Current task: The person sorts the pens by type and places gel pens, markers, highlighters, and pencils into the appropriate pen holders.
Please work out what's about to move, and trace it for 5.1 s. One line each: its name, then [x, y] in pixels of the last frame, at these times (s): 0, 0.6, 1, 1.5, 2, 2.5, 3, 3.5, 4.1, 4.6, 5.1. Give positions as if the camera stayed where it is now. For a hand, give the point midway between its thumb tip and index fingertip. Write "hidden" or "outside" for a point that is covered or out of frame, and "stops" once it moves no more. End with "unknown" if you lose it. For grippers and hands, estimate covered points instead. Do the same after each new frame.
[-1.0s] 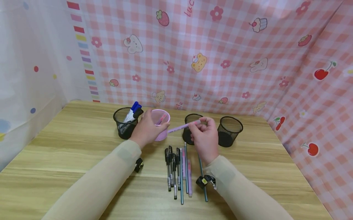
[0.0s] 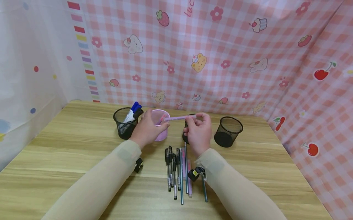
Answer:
pink highlighter: [180, 118] [177, 118] [174, 119] [171, 120] [168, 120] [163, 120] stops
right hand: [190, 115] [186, 115] [183, 116] [181, 117] [178, 118] [177, 119] [176, 121] [180, 130] [184, 145] [186, 160] [185, 164]

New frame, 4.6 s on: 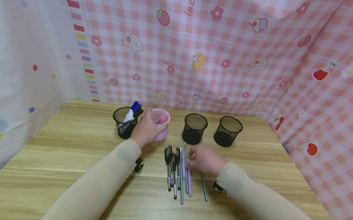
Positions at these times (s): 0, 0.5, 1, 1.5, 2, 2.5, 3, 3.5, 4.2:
pink highlighter: [189, 178] [189, 178] [189, 178] [189, 178] [192, 179] [193, 178] [193, 175] [193, 172] [193, 162]
right hand: [185, 159] [185, 163] [186, 165] [186, 165] [186, 165] [187, 165] [187, 162] [188, 158] [190, 147]

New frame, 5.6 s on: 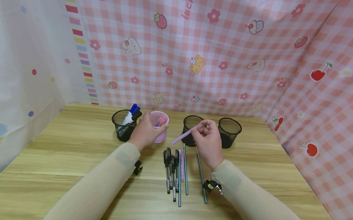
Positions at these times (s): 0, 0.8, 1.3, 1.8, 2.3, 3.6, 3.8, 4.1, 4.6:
pink highlighter: [186, 134] [185, 122] [183, 119] [180, 119] [177, 120] [170, 122] [169, 122] [162, 123] [162, 123]
right hand: [194, 125] [195, 118] [191, 116] [187, 116] [185, 117] [179, 119] [177, 119] [175, 121] [174, 122]

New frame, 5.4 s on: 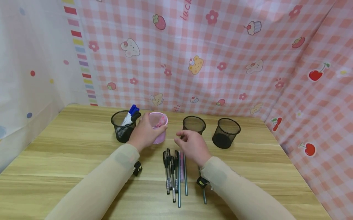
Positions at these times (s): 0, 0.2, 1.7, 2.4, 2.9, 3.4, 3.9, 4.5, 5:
pink highlighter: [182, 166] [182, 166] [182, 166] [185, 168] [185, 168] [186, 169] [186, 167] [185, 162] [183, 159]
teal pencil: [185, 170] [185, 170] [190, 171] [193, 172] stops
right hand: [174, 136] [176, 141] [180, 158] [183, 158] [184, 158] [182, 158] [182, 153] [180, 148] [178, 145]

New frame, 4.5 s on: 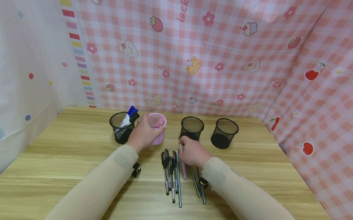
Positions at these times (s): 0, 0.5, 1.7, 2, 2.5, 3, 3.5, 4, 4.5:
pink highlighter: [183, 163] [181, 159] [178, 146] [178, 144] [179, 137] [182, 129] [183, 122] [182, 120] [178, 121]
right hand: [178, 148] [176, 145] [178, 135] [180, 132] [183, 127] [188, 122] [190, 117] [189, 116] [185, 116]

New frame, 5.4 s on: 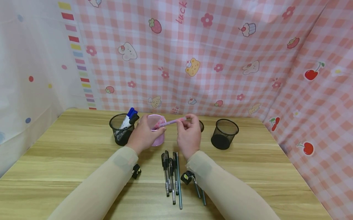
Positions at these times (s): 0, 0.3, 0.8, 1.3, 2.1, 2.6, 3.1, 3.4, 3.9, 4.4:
pink highlighter: [173, 122] [170, 123] [167, 124] [164, 125] [158, 125] stops
right hand: [179, 118] [177, 118] [174, 120] [172, 120] [170, 124] [177, 121] [185, 117] [186, 118] [188, 120] [188, 124]

